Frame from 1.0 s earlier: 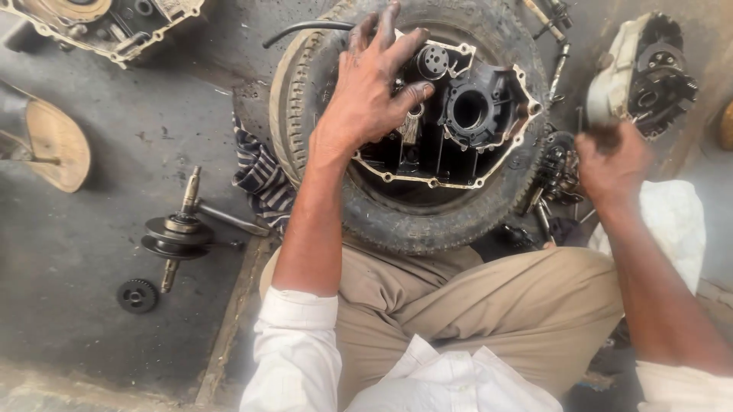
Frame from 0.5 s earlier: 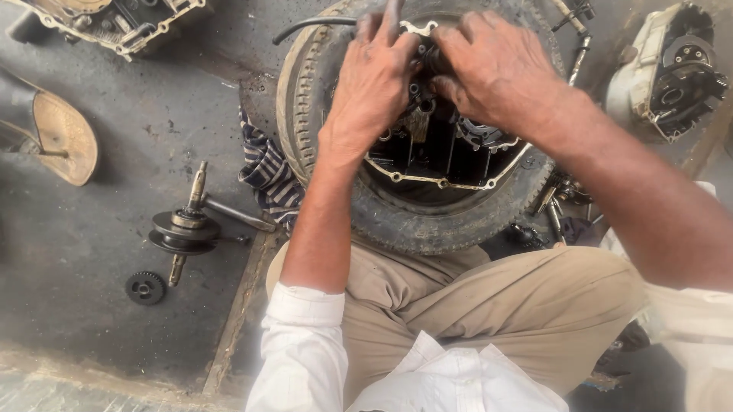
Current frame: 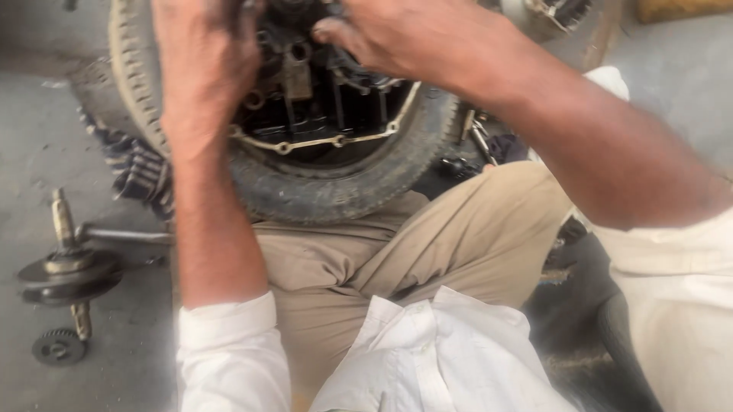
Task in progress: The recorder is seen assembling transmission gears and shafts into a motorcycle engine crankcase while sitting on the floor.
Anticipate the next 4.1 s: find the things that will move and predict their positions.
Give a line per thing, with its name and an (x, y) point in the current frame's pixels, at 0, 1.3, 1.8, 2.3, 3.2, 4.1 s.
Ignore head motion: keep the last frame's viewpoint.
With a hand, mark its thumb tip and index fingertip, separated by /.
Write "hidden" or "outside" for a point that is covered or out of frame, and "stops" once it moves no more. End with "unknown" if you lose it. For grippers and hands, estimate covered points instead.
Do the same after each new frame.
right hand: (340, 25)/(357, 9) (515, 220)/(531, 219) (510, 233)/(519, 229) (687, 192)/(687, 192) outside outside

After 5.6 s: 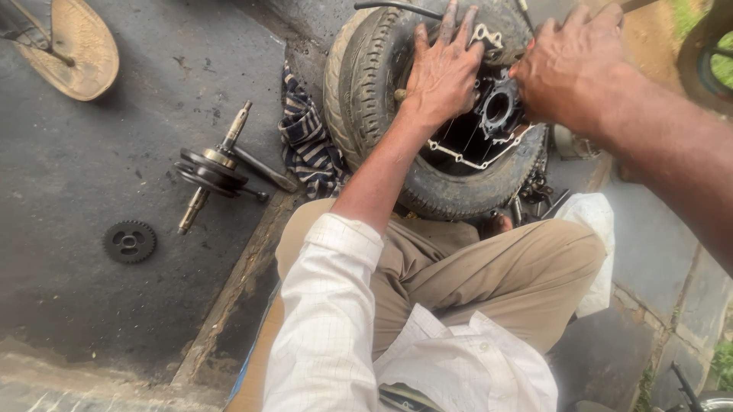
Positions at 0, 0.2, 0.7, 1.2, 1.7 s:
metal pliers with red handles: (518, 69) (522, 60) (509, 57) stops
left hand: (460, 81)/(467, 58) (461, 79)/(470, 53) (467, 92)/(470, 55) (475, 91)/(476, 47) (461, 87)/(479, 51)
right hand: (533, 112)/(559, 78) (536, 96)/(552, 52) (550, 97)/(547, 56) (564, 104)/(562, 67) (568, 86)/(558, 54)

